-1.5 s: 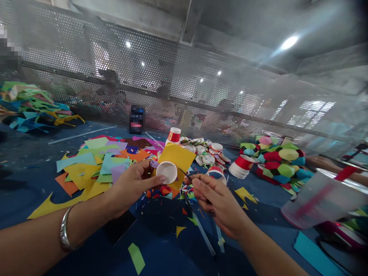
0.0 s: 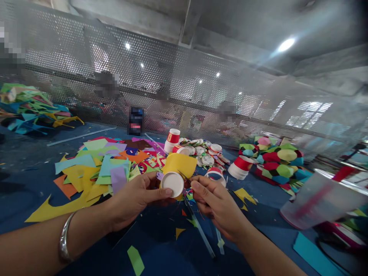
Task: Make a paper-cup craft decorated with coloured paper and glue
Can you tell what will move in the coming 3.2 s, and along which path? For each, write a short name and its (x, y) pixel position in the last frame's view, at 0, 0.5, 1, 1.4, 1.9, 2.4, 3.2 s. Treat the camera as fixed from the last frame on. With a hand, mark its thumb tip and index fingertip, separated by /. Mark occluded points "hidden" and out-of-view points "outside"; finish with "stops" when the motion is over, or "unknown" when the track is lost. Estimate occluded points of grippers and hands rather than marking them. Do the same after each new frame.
left hand: (177, 191)/(175, 183) (174, 187)/(168, 177) (172, 188)/(166, 176) (170, 186)/(161, 169) (168, 181)/(161, 170) (169, 184)/(161, 174) (172, 186)/(162, 177)

